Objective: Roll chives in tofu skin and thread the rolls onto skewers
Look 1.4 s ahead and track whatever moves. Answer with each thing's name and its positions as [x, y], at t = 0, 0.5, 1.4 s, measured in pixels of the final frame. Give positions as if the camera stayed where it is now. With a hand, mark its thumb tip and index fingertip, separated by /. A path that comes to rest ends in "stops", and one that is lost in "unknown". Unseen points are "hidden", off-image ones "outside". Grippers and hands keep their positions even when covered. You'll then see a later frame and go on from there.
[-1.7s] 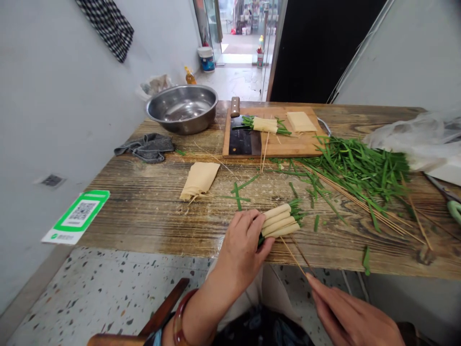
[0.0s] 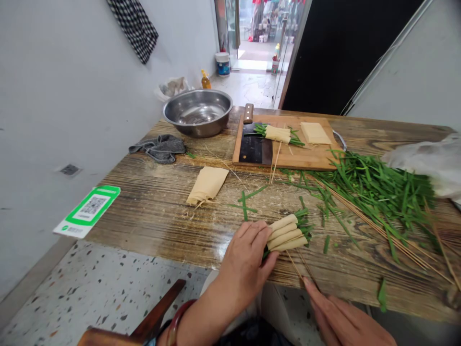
right hand: [317, 310]/[302, 285] [318, 305]/[301, 278] [312, 294]/[293, 268]

